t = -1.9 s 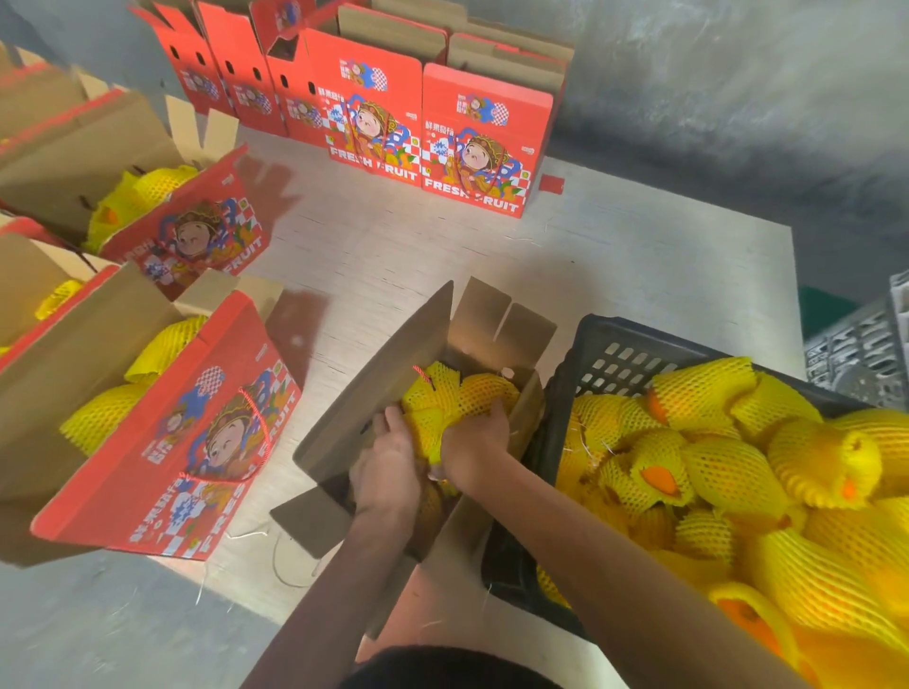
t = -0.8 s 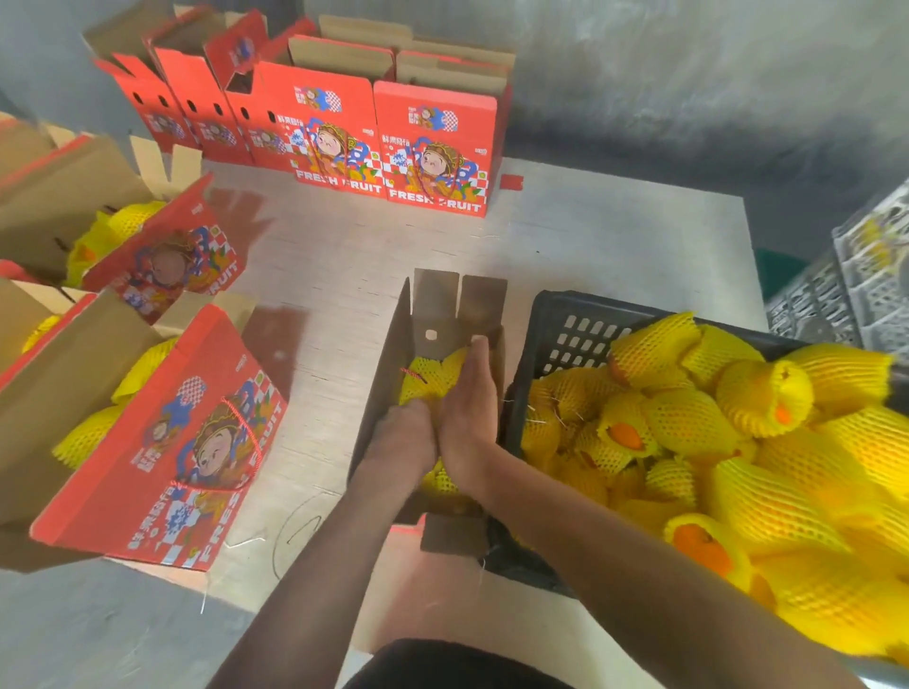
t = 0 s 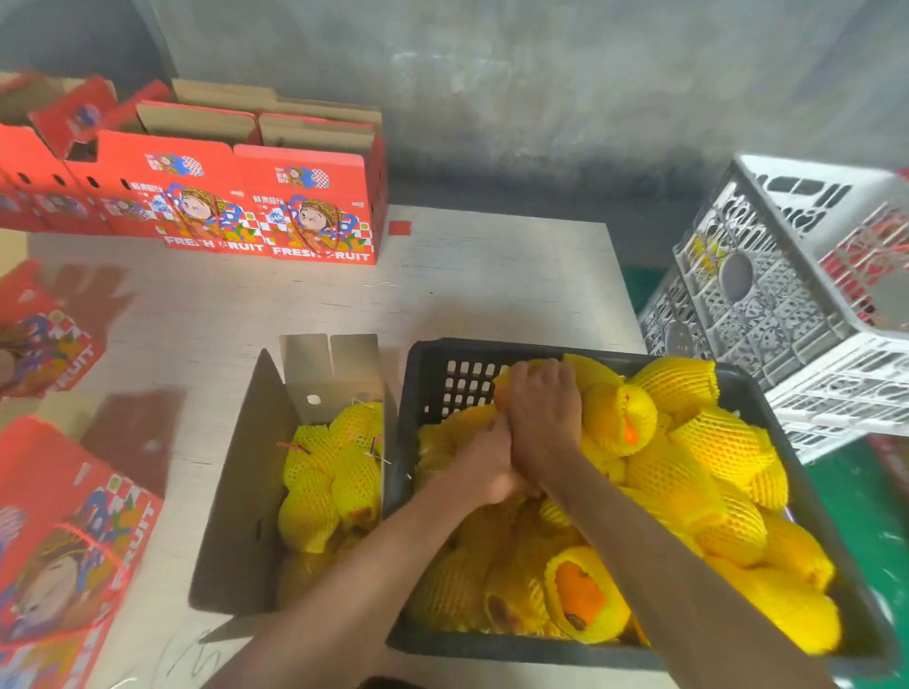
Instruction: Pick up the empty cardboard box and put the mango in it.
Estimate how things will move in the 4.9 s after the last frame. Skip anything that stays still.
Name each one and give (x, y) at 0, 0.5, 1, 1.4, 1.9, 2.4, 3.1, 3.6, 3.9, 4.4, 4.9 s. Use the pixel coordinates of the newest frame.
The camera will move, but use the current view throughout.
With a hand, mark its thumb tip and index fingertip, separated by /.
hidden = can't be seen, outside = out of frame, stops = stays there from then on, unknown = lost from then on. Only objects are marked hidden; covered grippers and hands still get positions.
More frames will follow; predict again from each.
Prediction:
mango in yellow foam net: (518, 384) (470, 358) (345, 412) (333, 427) (313, 439) (312, 457) (351, 549) (355, 562) (358, 560) stops
mango in yellow foam net: (493, 457) (476, 455) (337, 501) (348, 491) stops
mango in yellow foam net: hidden hidden hidden hidden hidden hidden (445, 592) (445, 592) (467, 601) (422, 436) (322, 397)
left hand: (537, 477)/(520, 415) (499, 485)/(483, 370) (293, 571)/(325, 486) (339, 502)/(307, 417) (312, 443)/(293, 427) (318, 458)/(283, 440) (356, 579)/(360, 545) (359, 550)/(375, 548) (372, 520)/(378, 526) (335, 461)/(357, 446) (350, 410)/(303, 382)
right hand: (514, 414)/(527, 387) (442, 365)/(478, 339) (314, 420)/(342, 387) (293, 455)/(325, 381) (321, 442)/(334, 428) (330, 461)/(330, 445) (414, 469)/(410, 470) (423, 534)/(429, 518) (458, 596)/(441, 561) (402, 458)/(448, 444) (419, 505)/(416, 449)

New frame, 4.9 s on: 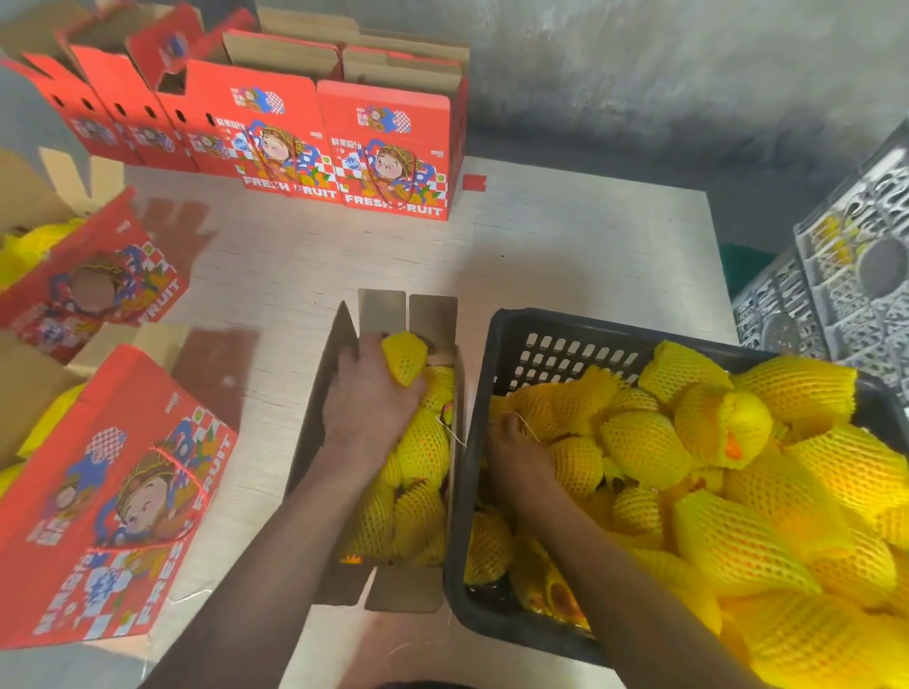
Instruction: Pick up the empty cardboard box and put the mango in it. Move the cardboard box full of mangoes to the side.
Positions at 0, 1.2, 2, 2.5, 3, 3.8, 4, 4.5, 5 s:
red cardboard fruit box: (384, 455) (384, 455) (384, 455) (384, 455) (384, 455) (376, 445) (368, 434) (357, 349) (272, 262)
mango in yellow foam net: (402, 358) (387, 373) stops
mango in yellow foam net: (533, 409) (554, 404) (427, 383) (393, 425) (385, 431) (307, 436) stops
mango in yellow foam net: hidden hidden hidden (505, 466) (520, 417) (366, 472) stops
left hand: (427, 375)/(381, 340) (431, 395)/(415, 395) (358, 366)/(392, 381) (408, 441)/(393, 395) (391, 440)/(392, 407) (316, 454)/(306, 452) (301, 420)/(286, 414) (296, 282)/(284, 280) (197, 198)/(189, 206)
right hand: (482, 476)/(483, 419) (484, 391)/(494, 348) (391, 396)/(432, 332) (496, 494)/(512, 418) (496, 425)/(540, 386) (415, 476)/(438, 434) (388, 472)/(430, 432) (372, 392)/(390, 422) (310, 267)/(330, 274)

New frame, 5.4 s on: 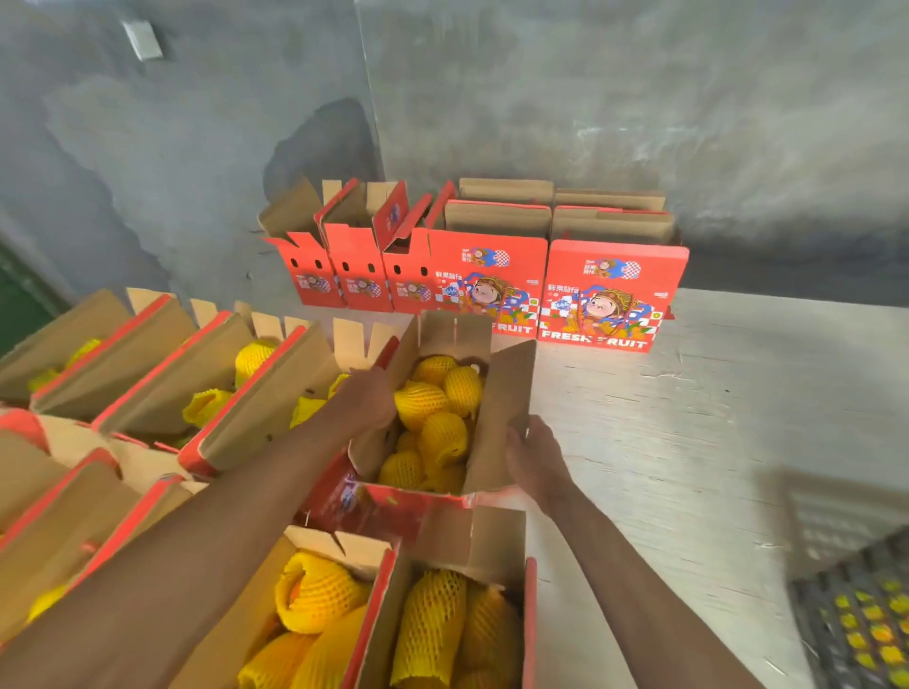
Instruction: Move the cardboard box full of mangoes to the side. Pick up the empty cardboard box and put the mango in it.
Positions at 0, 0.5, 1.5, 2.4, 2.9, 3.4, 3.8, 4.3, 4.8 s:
red cardboard fruit box: (438, 423) (416, 435) (393, 437) stops
red cardboard fruit box: (608, 287) (608, 287) (608, 287) (611, 279) (637, 388) (713, 595) (727, 615) (724, 612) outside
left hand: (380, 403)/(374, 400) (346, 402)/(337, 392) (454, 338)/(454, 317) (569, 261)/(578, 247) (636, 304)/(644, 305) (753, 669)/(745, 675) outside outside outside
right hand: (509, 422)/(512, 418) (445, 481)/(463, 499) (484, 368)/(491, 349) (630, 269)/(616, 255) (720, 372)/(711, 375) (883, 608)/(853, 606) (849, 625)/(872, 586) (817, 673)/(808, 637) outside/(892, 608)

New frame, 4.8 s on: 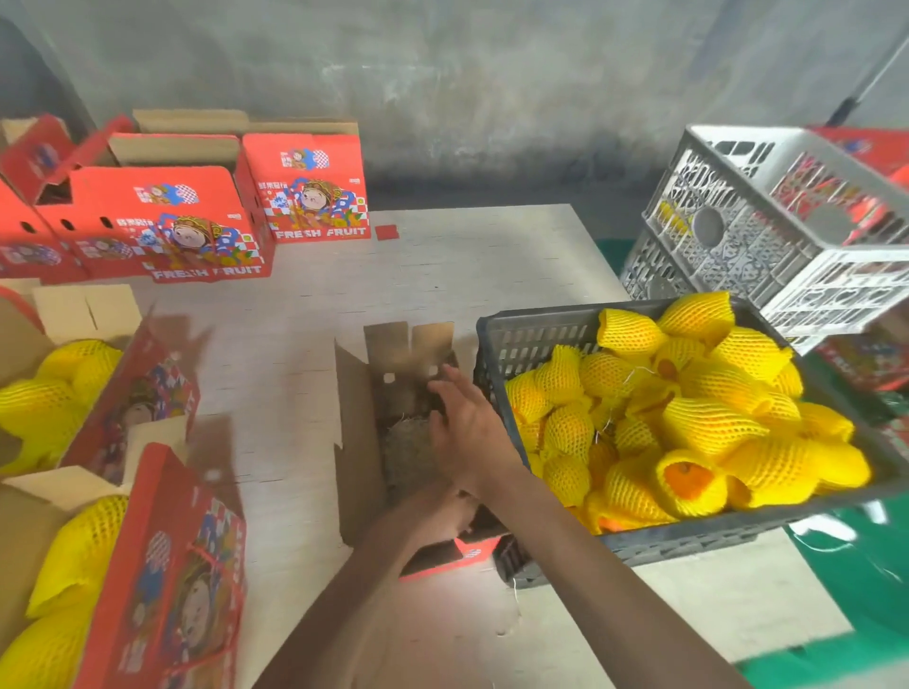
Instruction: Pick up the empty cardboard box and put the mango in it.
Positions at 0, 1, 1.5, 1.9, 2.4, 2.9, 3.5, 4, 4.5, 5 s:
mango in yellow foam net: (690, 482) (699, 481) (574, 380) (490, 366) (435, 405) (454, 401) (488, 393) hidden hidden hidden
mango in yellow foam net: (713, 426) (712, 409) (648, 367) (551, 347) (417, 380) (421, 394) (425, 410) stops
mango in yellow foam net: (629, 332) (629, 332) (629, 332) (629, 332) (610, 331) (611, 331) (552, 331) (502, 325) (437, 380) (387, 469)
mango in yellow foam net: hidden hidden hidden hidden (605, 374) (605, 374) (604, 371) (570, 322) (458, 405) (403, 439)
left hand: (471, 490)/(472, 511) (750, 494)/(705, 468) (575, 351)/(614, 379) (494, 326)/(497, 334) (446, 365)/(430, 389) (431, 381)/(433, 407) (550, 309)/(544, 324) (485, 304)/(541, 307) (470, 367)/(431, 405) (446, 439)/(381, 475)
right hand: (438, 412)/(436, 383) (672, 432)/(667, 408) (663, 324)/(644, 329) (603, 314)/(591, 309) (614, 341)/(622, 310) (607, 350)/(634, 316) (591, 374)/(591, 343) (590, 294)/(562, 311) (566, 321)/(548, 358) (557, 347)/(546, 386)

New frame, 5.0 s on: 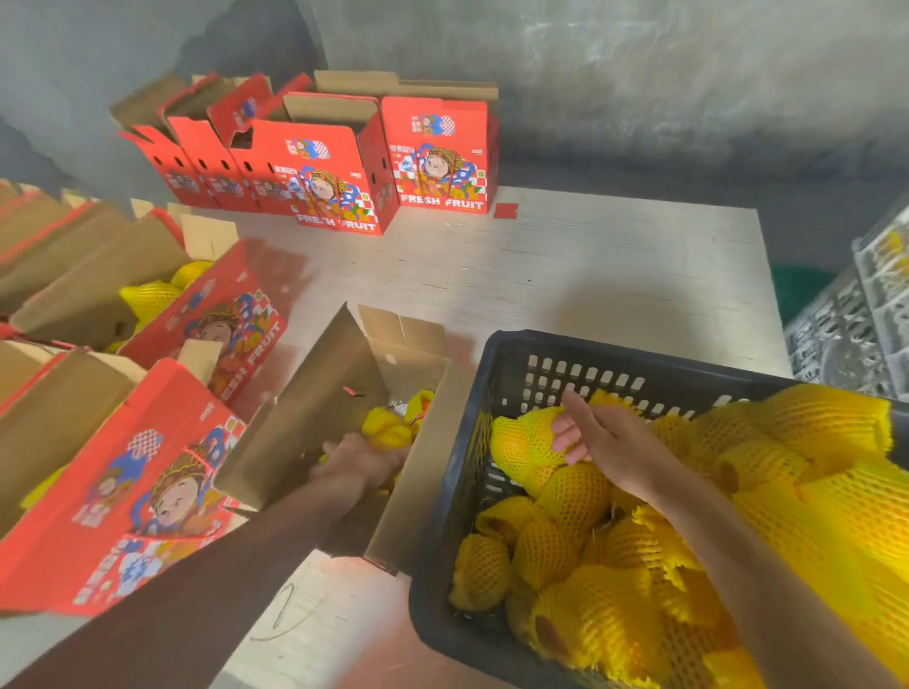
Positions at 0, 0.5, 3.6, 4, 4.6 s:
mango in yellow foam net: (386, 429) (381, 428) hidden (370, 442) (370, 442)
mango in yellow foam net: hidden hidden (345, 448) (384, 497) hidden
mango in yellow foam net: hidden hidden (313, 533) (329, 535) (354, 518)
left hand: (420, 446)/(358, 454) (410, 451)/(406, 453) (314, 457)/(352, 458) (383, 476)/(407, 460) (398, 494)/(420, 487)
right hand: (568, 394)/(549, 433) (543, 423)/(545, 443) (404, 461)/(412, 444) unknown

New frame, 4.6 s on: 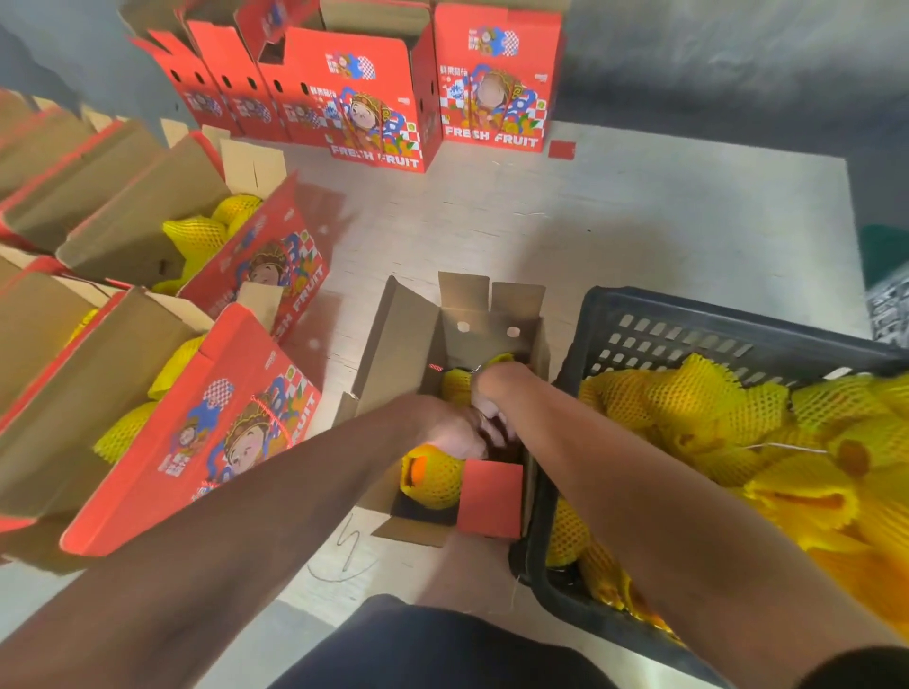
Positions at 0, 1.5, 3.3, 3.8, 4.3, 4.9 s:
mango in yellow foam net: (432, 476) hidden (435, 510) stops
mango in yellow foam net: hidden hidden (591, 472) (617, 370) (455, 449) (466, 361)
left hand: (475, 453)/(493, 446) (505, 459)/(501, 474) unknown
right hand: (485, 415)/(492, 427) (489, 335)/(496, 354) (574, 509)/(592, 429) (583, 409)/(598, 339) (578, 380)/(556, 368) (649, 409)/(648, 412)

